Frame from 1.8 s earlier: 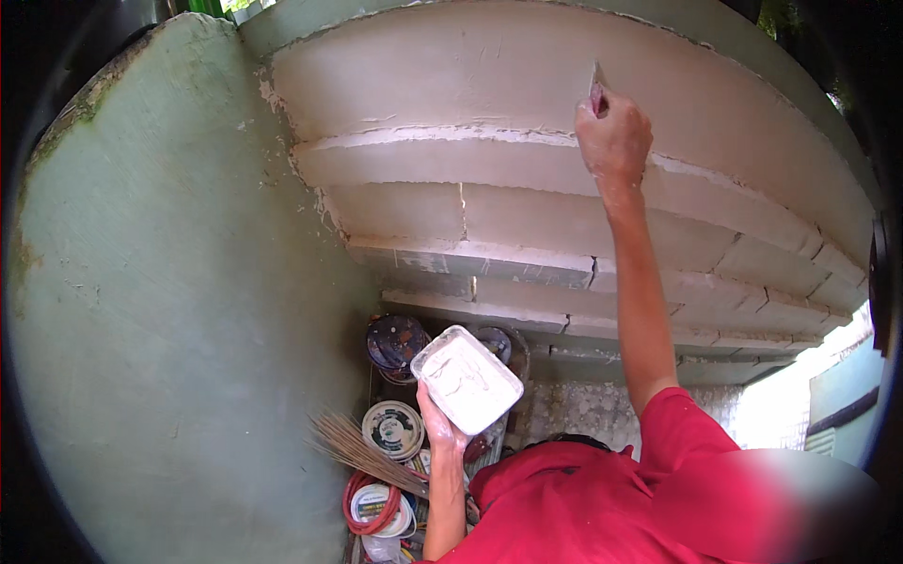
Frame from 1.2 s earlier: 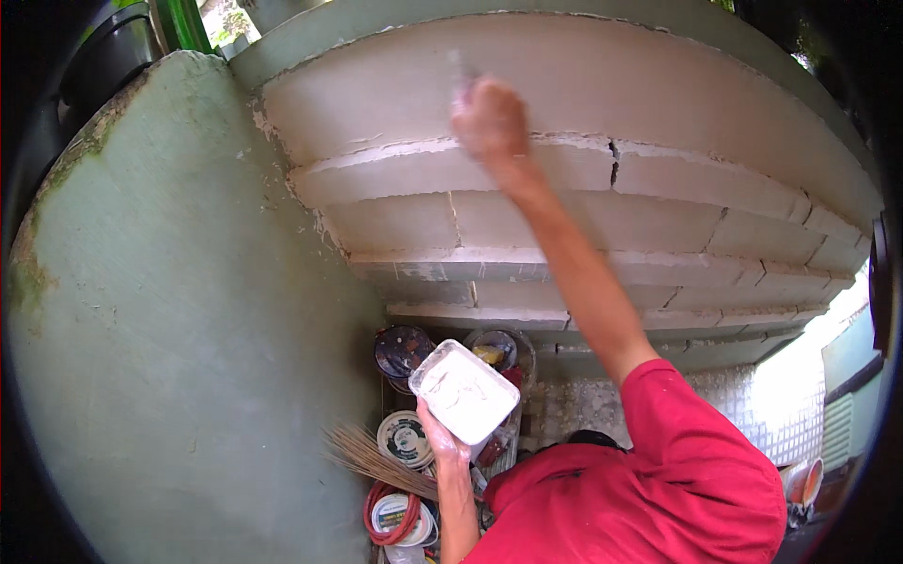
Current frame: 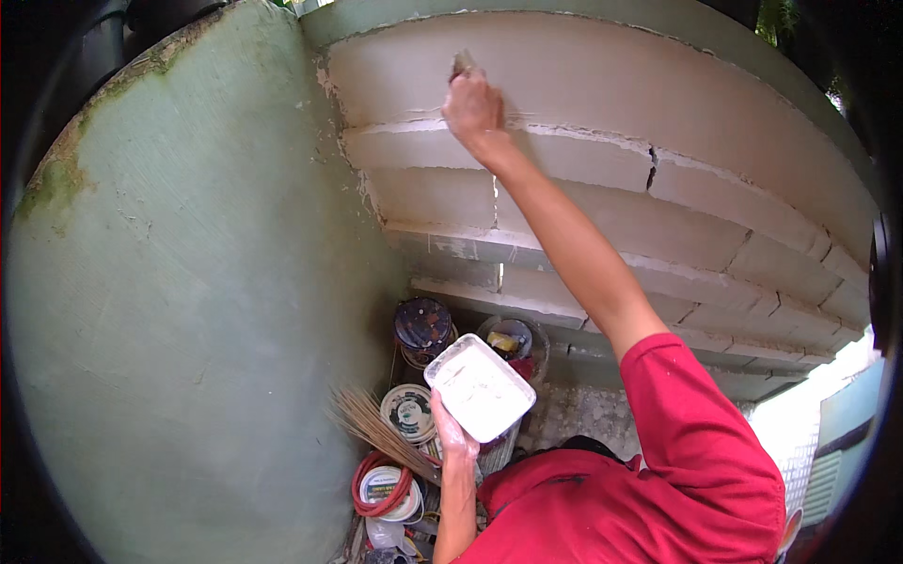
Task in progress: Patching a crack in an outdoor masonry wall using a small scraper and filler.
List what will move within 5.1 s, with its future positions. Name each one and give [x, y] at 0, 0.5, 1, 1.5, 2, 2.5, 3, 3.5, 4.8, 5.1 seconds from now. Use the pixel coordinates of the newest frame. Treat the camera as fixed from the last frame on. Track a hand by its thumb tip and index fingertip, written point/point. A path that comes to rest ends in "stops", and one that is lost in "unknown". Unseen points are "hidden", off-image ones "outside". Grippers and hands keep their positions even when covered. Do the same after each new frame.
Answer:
red plastic scraper: [461, 68] [512, 91] [450, 44] [485, 103] [467, 115] [473, 112] [470, 131] [502, 51] [475, 128] [457, 107]
white plastic tub of filler: [480, 388] [467, 388] [470, 384] [463, 387] [457, 384] [453, 394] stops
left hand: [430, 390]/[453, 370] [418, 393]/[443, 370] [421, 389]/[446, 367] [416, 392]/[438, 369] [410, 390]/[432, 367] [404, 402]/[427, 379] stops
right hand: [447, 88]/[455, 92] [532, 75]/[518, 81] [482, 56]/[476, 46] [491, 108]/[497, 107] [476, 121]/[477, 115] [485, 126]/[488, 126] [491, 132]/[488, 127] [493, 77]/[499, 78] [457, 124]/[459, 127] [446, 93]/[446, 95]

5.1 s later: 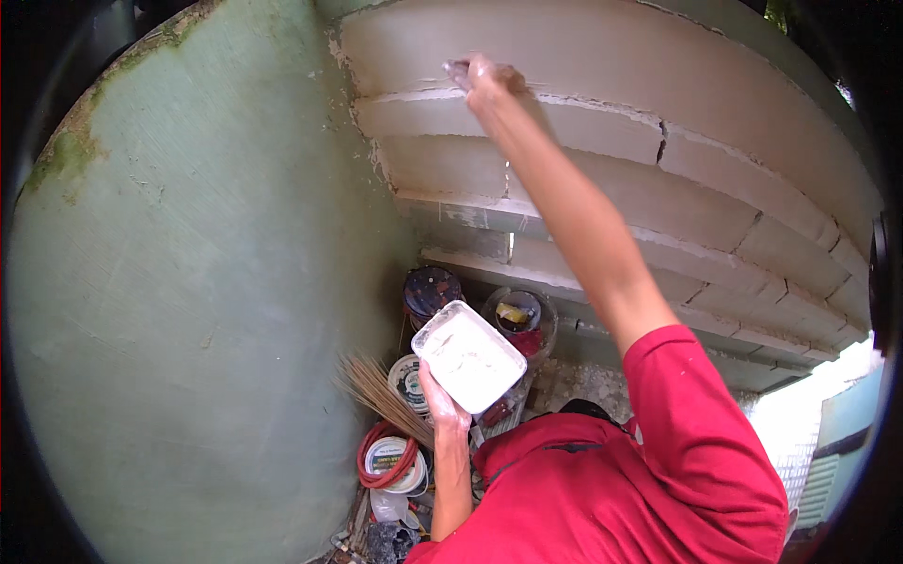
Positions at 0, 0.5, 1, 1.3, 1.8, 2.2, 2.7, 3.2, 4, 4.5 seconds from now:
red plastic scraper: [480, 73] [465, 86] [458, 32] [529, 85] [457, 53] [417, 49] [437, 25] [435, 55] [458, 35] [522, 172]
white plastic tub of filler: [468, 357] [466, 363] [460, 377] [458, 378] [470, 373] [452, 384] [458, 369] [452, 370] [457, 367] [483, 344]
left hand: [419, 361]/[443, 339] [417, 369]/[441, 346] [411, 384]/[433, 360] [410, 386]/[431, 361] [419, 382]/[441, 358] [407, 395]/[427, 370] [410, 382]/[430, 357] [406, 382]/[425, 356] [409, 376]/[430, 353] [433, 346]/[460, 327]
right hand: [469, 59]/[469, 61] [449, 74]/[447, 76] [437, 32]/[434, 39] [516, 93]/[515, 101] [457, 81]/[466, 77] [441, 66]/[446, 62] [427, 44]/[428, 38] [427, 65]/[429, 59] [455, 49]/[454, 44] [540, 166]/[532, 165]

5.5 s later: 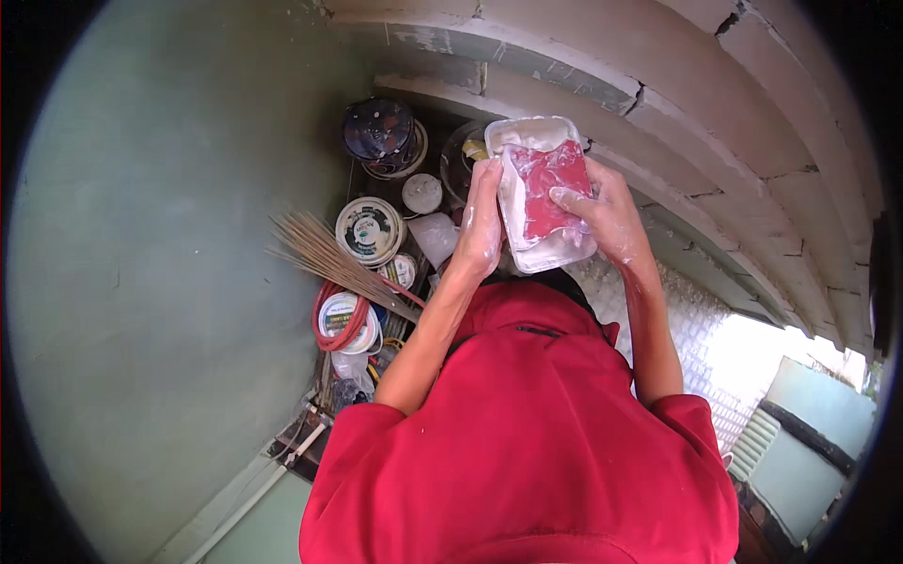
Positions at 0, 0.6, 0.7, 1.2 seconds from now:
red plastic scraper: [547, 189] [584, 168] [588, 160] [557, 9]
white plastic tub of filler: [540, 193] [547, 180] [543, 174] [494, 133]
left hand: [489, 166]/[516, 163] [496, 145]/[532, 143] [490, 141]/[529, 136] [431, 118]/[473, 102]
right hand: [559, 197]/[553, 179] [595, 168]/[584, 145] [603, 161]/[592, 136] [586, 11]/outside

